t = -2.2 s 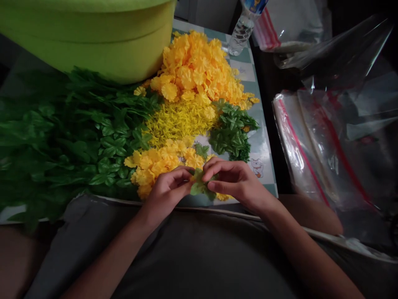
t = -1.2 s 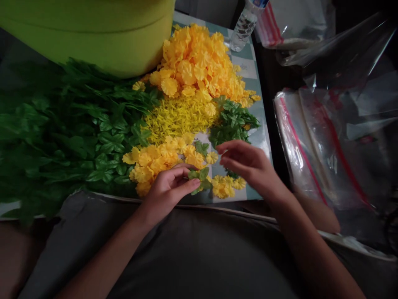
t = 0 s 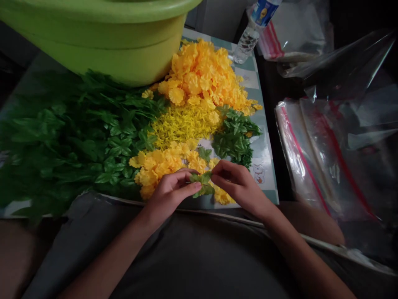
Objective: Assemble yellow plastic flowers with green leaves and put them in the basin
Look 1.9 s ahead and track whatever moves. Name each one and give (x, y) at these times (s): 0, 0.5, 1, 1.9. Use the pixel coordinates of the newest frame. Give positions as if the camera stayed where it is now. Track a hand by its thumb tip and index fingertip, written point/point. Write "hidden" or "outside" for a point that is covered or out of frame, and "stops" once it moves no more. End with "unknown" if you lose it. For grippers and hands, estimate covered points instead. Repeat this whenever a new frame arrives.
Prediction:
small green plastic connector: hidden (214, 190) (225, 184) (206, 182)
right hand: (212, 177)/(215, 183) (215, 190)/(221, 195) (228, 186)/(231, 188) (207, 187)/(210, 186)

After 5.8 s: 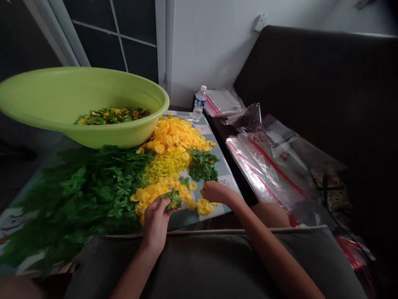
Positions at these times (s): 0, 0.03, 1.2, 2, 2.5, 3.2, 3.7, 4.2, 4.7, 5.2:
yellow and green plastic flower assembly: (173, 199) (173, 199) (172, 198) (179, 195) stops
yellow petal piece: hidden hidden hidden hidden hidden (193, 184) (196, 188) (191, 188) (185, 193) (185, 193)
left hand: (173, 198)/(169, 202) (173, 197)/(170, 201) (172, 196)/(172, 196) (178, 193)/(179, 193) (183, 193)/(183, 192) (184, 194)/(181, 195) (180, 192)/(178, 196) (184, 193)/(181, 192) (186, 195)/(182, 193) (185, 195)/(183, 193)
right hand: (197, 190)/(197, 185) (198, 192)/(197, 187) (188, 173)/(186, 176) (185, 180)/(183, 181) (188, 183)/(187, 183) (197, 179)/(194, 177) (199, 185)/(198, 188) (194, 178)/(193, 183) (188, 191)/(189, 189) (187, 195)/(187, 191)

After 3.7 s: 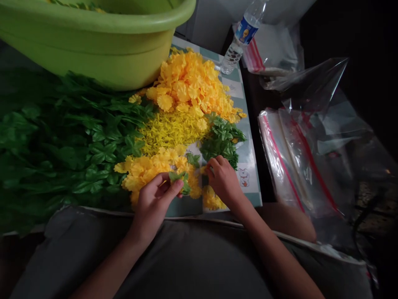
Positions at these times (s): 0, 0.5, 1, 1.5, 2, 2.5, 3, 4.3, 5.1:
yellow petal piece: (204, 170) (203, 182) (192, 186) (191, 187) (194, 183) (194, 184) (194, 185) (188, 184) (190, 185)
left hand: (184, 179)/(180, 182) (189, 184)/(185, 180) (191, 187)/(186, 181) (191, 188)/(187, 182) (190, 185)/(186, 179) (191, 186)/(188, 182) (188, 184)/(185, 180) (190, 188)/(187, 188) (191, 185)/(189, 200)
right hand: (210, 168)/(207, 171) (211, 167)/(209, 175) (197, 186)/(199, 182) (194, 193)/(197, 186) (201, 185)/(197, 187) (203, 186)/(196, 189) (202, 184)/(196, 194) (191, 190)/(192, 186) (192, 186)/(190, 186)

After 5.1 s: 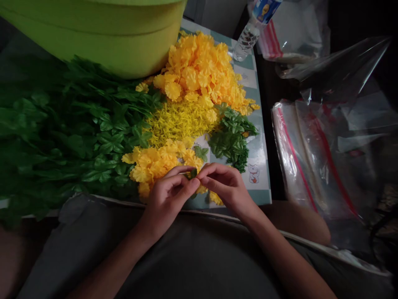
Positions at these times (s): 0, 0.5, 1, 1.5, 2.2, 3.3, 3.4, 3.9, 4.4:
yellow petal piece: (198, 178) (191, 180) (191, 179) (189, 178) (193, 181) (195, 181) (194, 181) hidden hidden
yellow petal piece: hidden hidden hidden hidden (210, 179) (212, 165) (216, 164) (208, 183) (206, 184)
left hand: (199, 178)/(197, 193) (201, 183)/(199, 185) (194, 180)/(190, 188) (191, 177)/(192, 176) (194, 178)/(191, 187) (193, 177)/(192, 186) (194, 177)/(192, 187) (199, 180)/(199, 185) (198, 178)/(197, 187)
right hand: (200, 179)/(198, 179) (197, 179)/(198, 176) (209, 166)/(207, 160) (204, 187)/(202, 184) (211, 173)/(207, 174) (209, 166)/(207, 171) (212, 165)/(209, 159) (212, 186)/(211, 183) (210, 191)/(210, 185)

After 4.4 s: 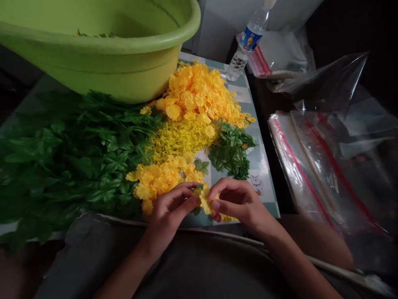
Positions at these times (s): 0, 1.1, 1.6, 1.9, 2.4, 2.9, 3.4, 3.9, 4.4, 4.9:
yellow petal piece: (207, 200) (202, 196) (202, 199) (203, 195) (221, 187) (214, 198) (212, 206) (202, 200) (202, 199) (198, 199)
right hand: (212, 207)/(211, 201) (205, 203)/(204, 198) (199, 206)/(198, 198) (205, 203)/(202, 194) (222, 199)/(220, 173) (222, 193)/(216, 198) (218, 210)/(220, 201) (204, 207)/(206, 200) (198, 214)/(200, 202) (200, 213)/(203, 205)

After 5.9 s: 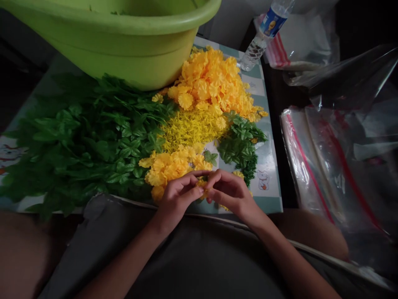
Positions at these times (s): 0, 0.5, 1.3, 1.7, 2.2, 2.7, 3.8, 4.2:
yellow and green plastic flower assembly: (202, 187) (205, 187) (210, 190) (210, 190) (204, 182) (201, 181) (206, 181) (205, 181)
yellow petal piece: (203, 189) (205, 187) (210, 190) (211, 190) (204, 180) (201, 180) (208, 181) hidden
green plastic leaf: (211, 158) (211, 158) (211, 158) (210, 156) (222, 160) (229, 161) (226, 171) (216, 182)
left hand: (205, 186)/(204, 196) (209, 186)/(205, 189) (213, 188)/(210, 189) (209, 180)/(212, 182) (195, 170)/(198, 167) (189, 165)/(202, 162) (203, 177)/(202, 174) (209, 182)/(204, 177)
right hand: (205, 195)/(208, 190) (210, 188)/(209, 176) (224, 163)/(220, 161) (214, 162)/(210, 162) (218, 162)/(226, 156) (223, 160)/(226, 155) (229, 168)/(225, 165) (220, 189)/(225, 180)

